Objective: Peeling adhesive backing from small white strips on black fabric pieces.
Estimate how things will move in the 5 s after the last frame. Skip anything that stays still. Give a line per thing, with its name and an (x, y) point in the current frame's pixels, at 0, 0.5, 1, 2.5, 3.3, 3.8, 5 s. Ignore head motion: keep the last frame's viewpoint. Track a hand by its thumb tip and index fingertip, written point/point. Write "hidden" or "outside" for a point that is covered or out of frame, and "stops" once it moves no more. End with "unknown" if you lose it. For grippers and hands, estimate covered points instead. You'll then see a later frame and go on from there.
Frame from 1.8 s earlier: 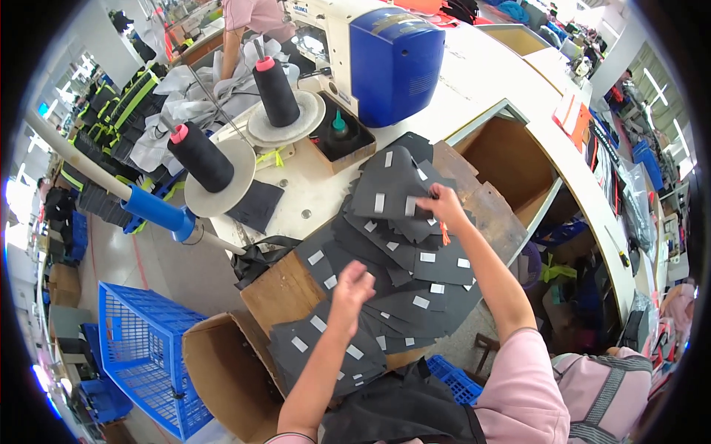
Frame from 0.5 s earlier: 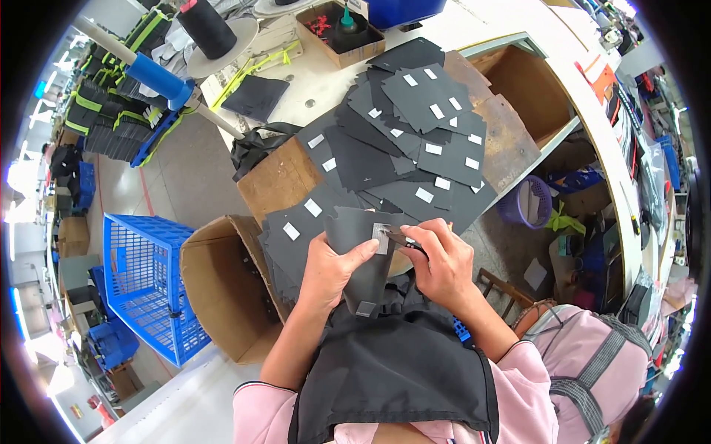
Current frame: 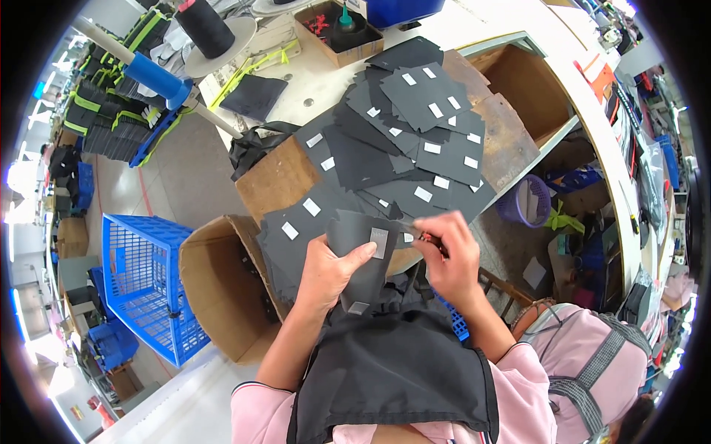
thread snips with orange tie: (424, 236) (420, 230) (414, 249) (410, 275) (423, 278) (431, 232) (392, 281)
black fabric piece with white strips: (362, 255) (379, 269) (377, 265) (367, 215) (372, 224) (370, 216) (359, 223)
left hand: (371, 245)/(369, 235) (370, 240)/(369, 233) (373, 240)/(371, 237) (375, 239)/(367, 223) (380, 248)/(370, 225) (373, 263)/(374, 228) (370, 244)/(350, 211)
right hand: (419, 240)/(421, 220) (400, 234)/(406, 229) (411, 253)/(412, 236) (402, 279)/(409, 260) (413, 276)/(421, 264) (410, 245)/(416, 219) (395, 290)/(395, 276)

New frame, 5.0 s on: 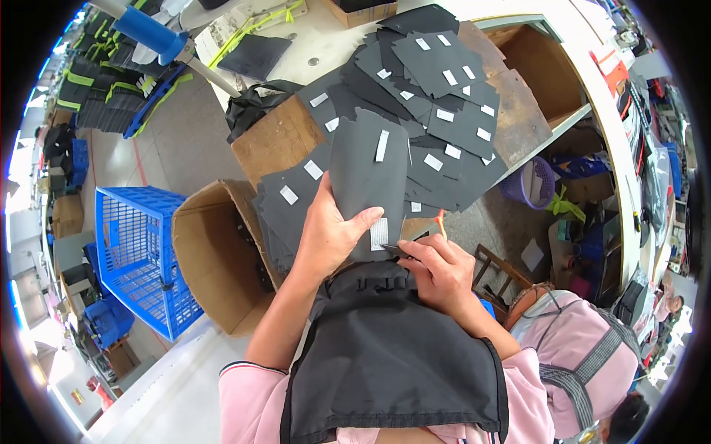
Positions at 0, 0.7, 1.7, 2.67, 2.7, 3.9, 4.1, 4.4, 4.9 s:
thread snips with orange tie: (402, 251) (437, 174) (376, 244) (415, 207) (416, 208) (445, 210) (439, 200) (424, 209) (415, 210)
black fabric piece with white strips: (370, 183) (306, 202) (295, 199) stops
black fabric piece with white strips: (438, 62) (438, 62) (399, 183) (364, 228) (365, 229) (372, 233) (377, 232) stops
left hand: (381, 208)/(359, 171) (298, 239)/(275, 216) (381, 162)/(381, 160) (377, 201)/(375, 176) (378, 202)/(376, 175) (397, 213)/(392, 197) (378, 203)/(378, 197) (384, 208)/(384, 183) (384, 216)/(388, 184)
right hand: (404, 261)/(406, 245) (431, 176)/(439, 167) (391, 242)/(380, 230) (421, 220)/(423, 199) (421, 221)/(422, 201) (423, 221)/(429, 219) (417, 199)/(424, 182) (423, 218)/(427, 196) (427, 220)/(425, 199)

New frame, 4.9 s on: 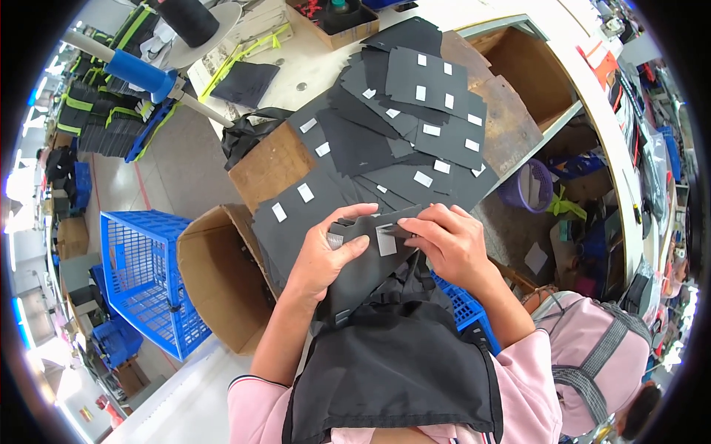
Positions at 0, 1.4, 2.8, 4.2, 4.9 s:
thread snips with orange tie: (400, 233) (386, 227) (399, 247) (402, 246) (422, 253)
black fabric piece with white strips: (364, 261) (356, 272) (365, 281) (368, 280) (364, 264)
left hand: (370, 241)/(373, 210) (351, 243)/(348, 205) (359, 255)/(360, 209) (366, 251)/(367, 212) (353, 275)/(340, 222)
right hand: (413, 241)/(408, 223) (394, 233)/(384, 217) (406, 252)/(400, 236) (413, 255)/(411, 237) (395, 243)/(416, 251)

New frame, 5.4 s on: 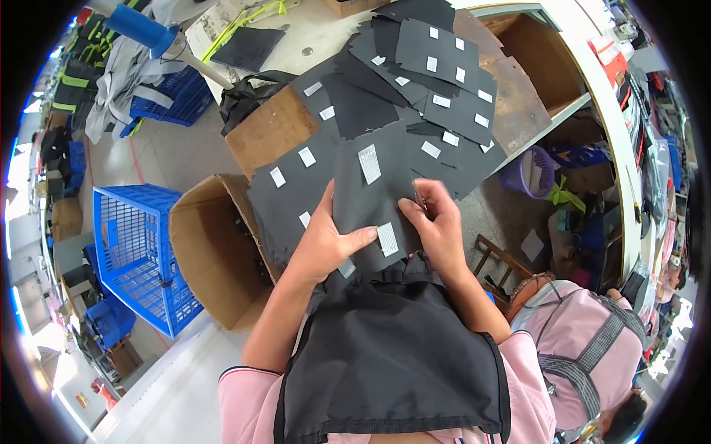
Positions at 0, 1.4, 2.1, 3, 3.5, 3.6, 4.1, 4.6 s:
thread snips with orange tie: (423, 206) (409, 234) (404, 244) (414, 244) stops
black fabric piece with white strips: (373, 202) (337, 181) (353, 171) (354, 157) (360, 159) (359, 160) (358, 164) (363, 168)
left hand: (376, 232)/(356, 176) (358, 203)/(322, 177) (372, 204)/(342, 169) (369, 197)/(315, 156) (372, 197)/(324, 160) (371, 197)/(325, 161) (368, 202)/(326, 165) (371, 205)/(334, 165)
right hand: (401, 203)/(408, 189) (393, 236)/(411, 221) (401, 207)/(401, 192) (407, 252)/(418, 233) (405, 246)/(416, 229) (407, 247)/(418, 231) (410, 249)/(418, 235) (406, 250)/(415, 236)

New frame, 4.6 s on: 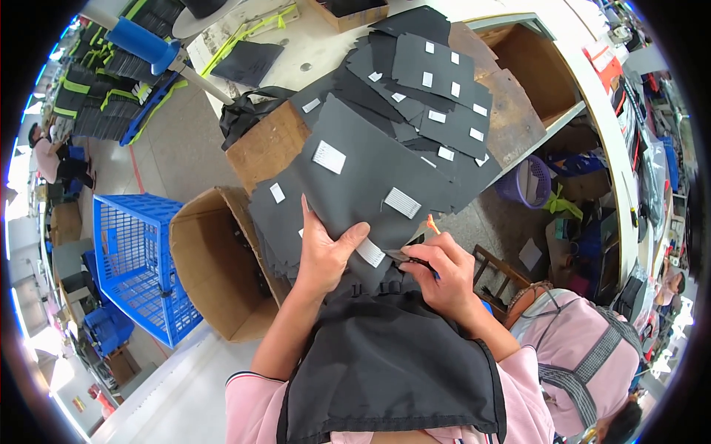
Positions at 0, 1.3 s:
black fabric piece with white strips: (362, 186) (300, 213)
black fabric piece with white strips: (433, 69) (381, 159)
left hand: (369, 223)/(334, 183) (351, 149)/(365, 152)
right hand: (403, 265)/(411, 252) (413, 211)/(400, 194)

